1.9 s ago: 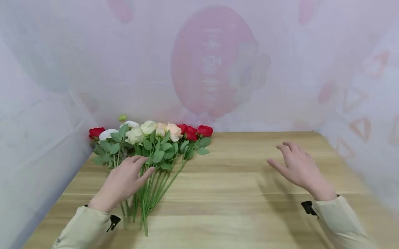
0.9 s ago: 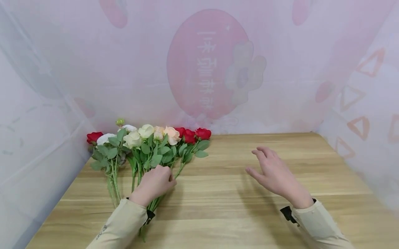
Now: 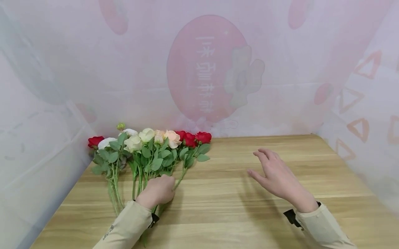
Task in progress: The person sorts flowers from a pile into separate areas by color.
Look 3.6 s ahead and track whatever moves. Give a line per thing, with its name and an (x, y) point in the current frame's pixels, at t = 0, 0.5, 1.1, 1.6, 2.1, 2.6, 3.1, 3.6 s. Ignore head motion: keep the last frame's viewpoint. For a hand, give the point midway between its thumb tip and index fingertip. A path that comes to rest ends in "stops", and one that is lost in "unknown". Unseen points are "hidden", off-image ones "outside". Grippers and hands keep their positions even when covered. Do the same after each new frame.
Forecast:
red rose: (190, 158) (193, 159) (200, 138) (205, 135) (215, 138) (222, 143) (220, 147) (247, 139)
left hand: (166, 190) (171, 190) (190, 183) (204, 185) (211, 195) (214, 204) (213, 199) (193, 191)
right hand: (245, 162) (242, 164) (234, 170) (217, 174) (209, 177) (211, 181) (213, 184) (242, 172)

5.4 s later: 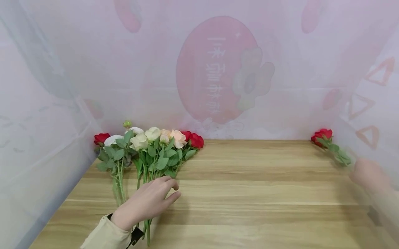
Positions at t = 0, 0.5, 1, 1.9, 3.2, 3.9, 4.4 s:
red rose: hidden hidden (335, 156) (329, 162) stops
red rose: (188, 155) (188, 155) (188, 155) (188, 155) (189, 157) (199, 153) (204, 143)
left hand: (174, 191) (174, 192) (173, 191) (165, 188) (167, 189) (183, 186) (203, 182)

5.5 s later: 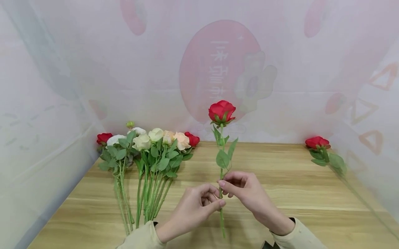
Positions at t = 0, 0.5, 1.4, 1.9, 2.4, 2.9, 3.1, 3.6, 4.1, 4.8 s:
red rose: (222, 156) (223, 157) (278, 155) (333, 154) (346, 157) (343, 161) (342, 162) (339, 163) stops
left hand: (219, 201) (220, 205) (179, 187) (170, 187) (170, 193) (173, 195) (171, 193) (164, 188) (160, 182) (161, 189)
right hand: (213, 183) (214, 185) (273, 177) (332, 176) (346, 176) (346, 177) (345, 173) (327, 168) (276, 165) (252, 174)

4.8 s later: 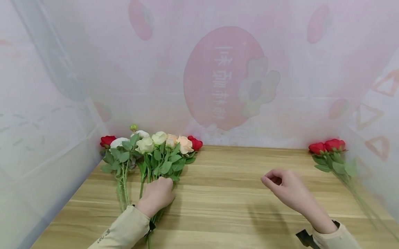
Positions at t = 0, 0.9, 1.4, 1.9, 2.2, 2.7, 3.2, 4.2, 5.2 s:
red rose: (186, 160) (189, 163) (203, 161) (204, 141) (211, 145) (231, 155) (238, 158) (235, 160) (297, 156)
left hand: (164, 192) (167, 196) (174, 196) (193, 186) (205, 196) (224, 208) (229, 212) (229, 217) (191, 207)
right hand: (255, 179) (252, 182) (249, 184) (240, 180) (230, 184) (222, 184) (225, 184) (225, 189) (293, 179)

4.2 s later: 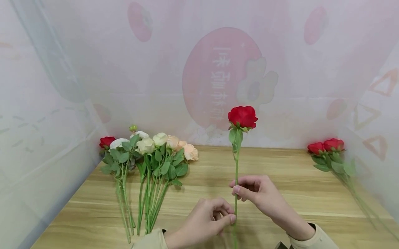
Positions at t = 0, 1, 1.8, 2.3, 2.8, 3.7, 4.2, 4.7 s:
red rose: (237, 158) (297, 155) hidden hidden (342, 161) (340, 165) stops
left hand: (230, 216) (192, 207) (187, 210) (186, 211) (184, 207) (153, 181) (151, 186) (152, 187)
right hand: (226, 188) (294, 178) unknown

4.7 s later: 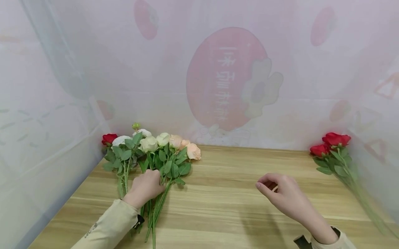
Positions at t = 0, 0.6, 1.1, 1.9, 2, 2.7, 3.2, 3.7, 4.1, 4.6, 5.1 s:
peach rose: (170, 160) (168, 159) (166, 157) (166, 145) (166, 142) (176, 143) (179, 145) (185, 147) (192, 156) (200, 165) (205, 169)
left hand: (155, 185) (151, 184) (148, 182) (154, 170) (157, 167) (169, 165) (175, 166) (183, 169) (196, 187) (202, 199) (205, 202)
right hand: (249, 184) (250, 184) (249, 185) (249, 185) (249, 185) (248, 183) (244, 186) (226, 200) (204, 207) (201, 217) (200, 220)

